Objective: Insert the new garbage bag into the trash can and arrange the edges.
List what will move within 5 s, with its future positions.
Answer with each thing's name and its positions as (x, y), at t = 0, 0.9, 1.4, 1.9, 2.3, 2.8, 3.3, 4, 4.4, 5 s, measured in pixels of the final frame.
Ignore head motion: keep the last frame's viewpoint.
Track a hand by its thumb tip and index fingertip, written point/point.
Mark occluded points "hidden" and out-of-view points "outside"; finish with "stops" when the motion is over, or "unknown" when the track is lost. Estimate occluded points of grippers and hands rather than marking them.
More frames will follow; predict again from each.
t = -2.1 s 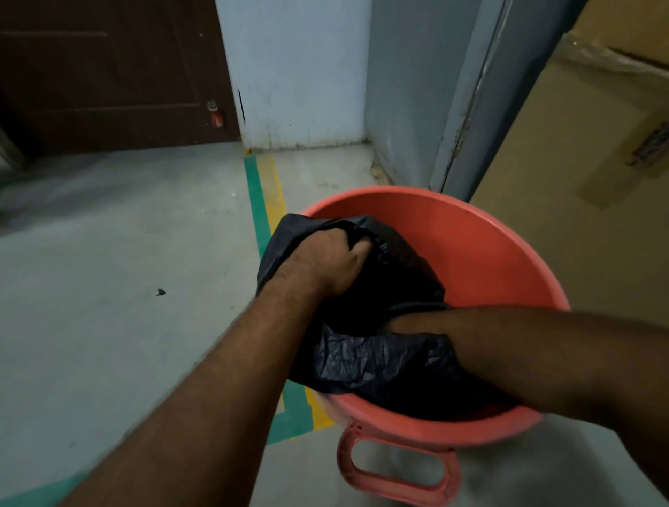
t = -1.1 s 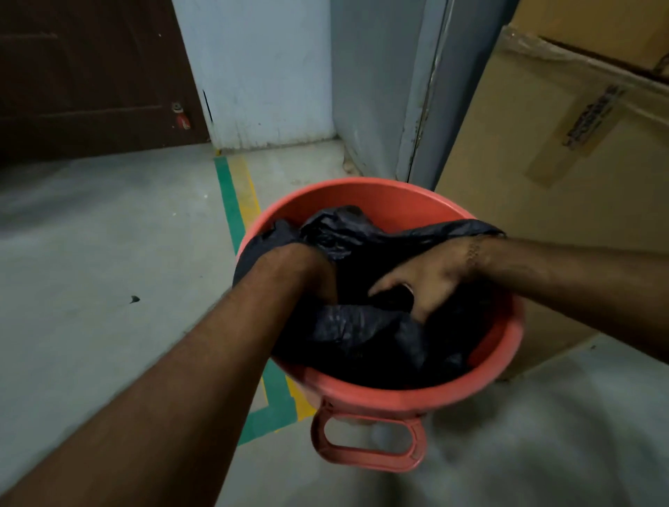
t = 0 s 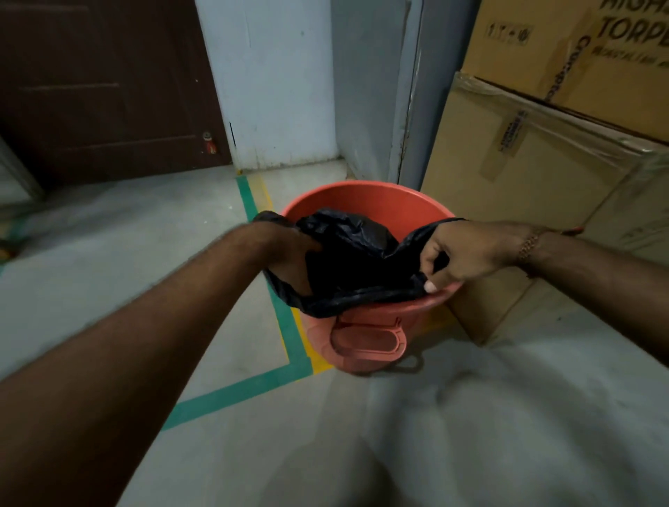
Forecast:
black garbage bag: (353, 263) (345, 221) (348, 205) (353, 203) (362, 198) (364, 219) (361, 210) (364, 220) (369, 220) (371, 202)
red plastic trash can: (368, 293) (363, 301) (364, 287) (367, 285) (370, 279) (374, 337) (372, 339) (375, 340) (381, 337) (377, 315)
left hand: (306, 292)/(313, 257) (343, 249)/(338, 248) (341, 229)/(314, 225) (350, 225)/(318, 227) (323, 215)/(333, 195) (331, 226)/(343, 206) (349, 190)/(333, 215) (337, 224)/(341, 215) (338, 227)/(339, 221) (331, 211)/(337, 203)
right hand: (426, 291)/(433, 286) (354, 259)/(364, 237) (401, 224)/(393, 226) (382, 223)/(399, 220) (397, 197)/(391, 200) (390, 214)/(383, 217) (386, 227)/(378, 222) (396, 225)/(398, 232) (395, 223)/(393, 228) (389, 221)/(378, 191)

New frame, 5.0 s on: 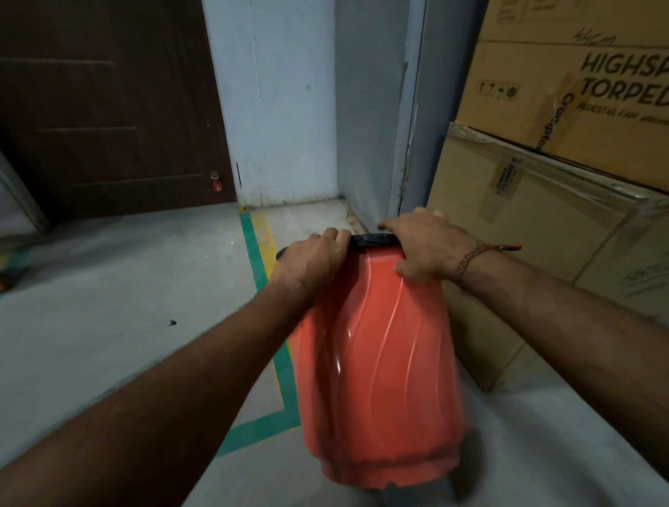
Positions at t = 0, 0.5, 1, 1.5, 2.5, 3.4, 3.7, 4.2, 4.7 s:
black garbage bag: (372, 240) (360, 247) (356, 250) (368, 250) (348, 256) (364, 253) (351, 254) (359, 251) (366, 257)
red plastic trash can: (378, 358) (382, 363) (391, 366) (389, 366) (399, 364) (405, 360) (396, 359) stops
left hand: (332, 249)/(338, 241) (340, 261)/(330, 244) (333, 262)/(311, 262) (331, 258)/(332, 248) (331, 276)/(311, 259) (327, 267)/(318, 270) (329, 260)/(318, 266) (332, 264)/(326, 248) (337, 257)/(326, 246)
right hand: (390, 260)/(378, 230) (390, 243)/(370, 233) (400, 237)/(400, 240) (405, 248)/(395, 240) (398, 246)/(391, 235) (379, 257)/(380, 216) (372, 250)/(372, 246) (401, 239)/(398, 241) (417, 244)/(416, 247)

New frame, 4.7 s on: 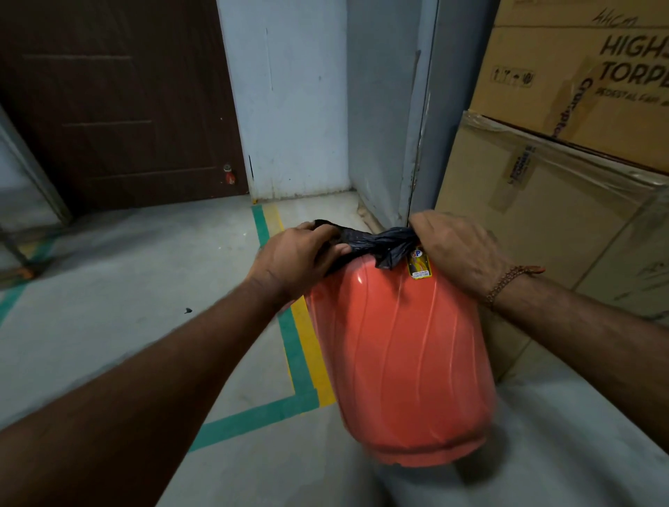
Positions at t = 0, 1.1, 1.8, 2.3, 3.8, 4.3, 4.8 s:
black garbage bag: (376, 245) (363, 244) (369, 246) (362, 249) (369, 231) (350, 234) (367, 236)
red plastic trash can: (403, 349) (409, 356) (407, 356) (411, 346) (375, 335) (378, 338) (385, 339)
left hand: (347, 244)/(337, 234) (354, 258)/(338, 248) (354, 253)/(342, 250) (348, 260)/(336, 250) (339, 234)/(344, 233) (346, 241)/(334, 219) (356, 249)/(348, 234)
right hand: (427, 232)/(426, 235) (403, 238)/(403, 238) (396, 249)/(391, 246) (417, 234)/(405, 225) (398, 256)/(387, 217) (371, 230)/(367, 232) (374, 243)/(388, 235)

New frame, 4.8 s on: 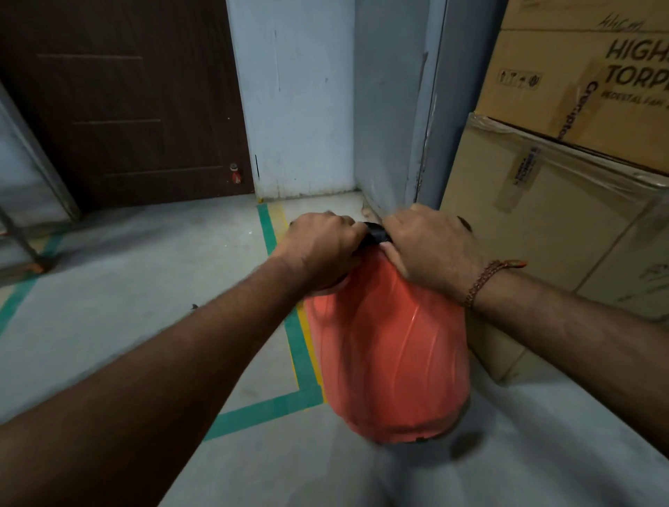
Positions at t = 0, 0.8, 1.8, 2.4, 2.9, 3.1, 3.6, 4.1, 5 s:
black garbage bag: (374, 233) (369, 242) (366, 242) (370, 241) (373, 240) (372, 242) (367, 244) stops
red plastic trash can: (391, 335) (400, 328) (403, 326) stops
left hand: (364, 246)/(355, 232) (350, 253)/(344, 241) (332, 259)/(331, 249) (332, 257)/(334, 251) (333, 252)/(337, 241) (336, 257)/(335, 242) (335, 250)/(337, 244) (336, 249)/(335, 243) (344, 248)/(343, 242)
right hand: (381, 241)/(395, 233) (416, 231)/(417, 233) (376, 252)/(389, 233) (384, 248)/(402, 233) (390, 247)/(409, 231) (389, 250)/(405, 233) (375, 254)/(375, 235) (382, 254)/(386, 253) (380, 243)/(373, 224)

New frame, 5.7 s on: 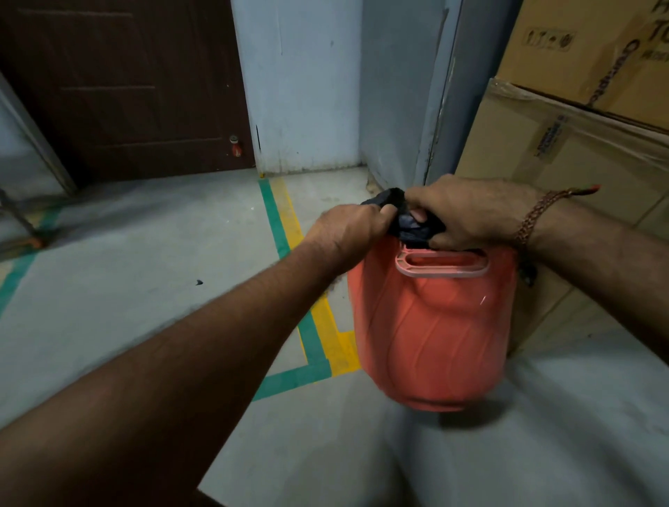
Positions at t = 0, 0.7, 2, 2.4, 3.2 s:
black garbage bag: (408, 223) (402, 216) (412, 212) (387, 220) (417, 197)
red plastic trash can: (432, 312) (427, 306) (439, 300) (440, 300) (445, 302)
left hand: (379, 219)/(382, 213) (369, 212)/(376, 202) (387, 223)/(390, 216) (337, 185)/(329, 204) (396, 234)/(391, 230)
right hand: (427, 239)/(421, 217) (399, 204)/(397, 185) (429, 219)/(407, 208) (440, 218)/(418, 206) (409, 239)/(411, 228)

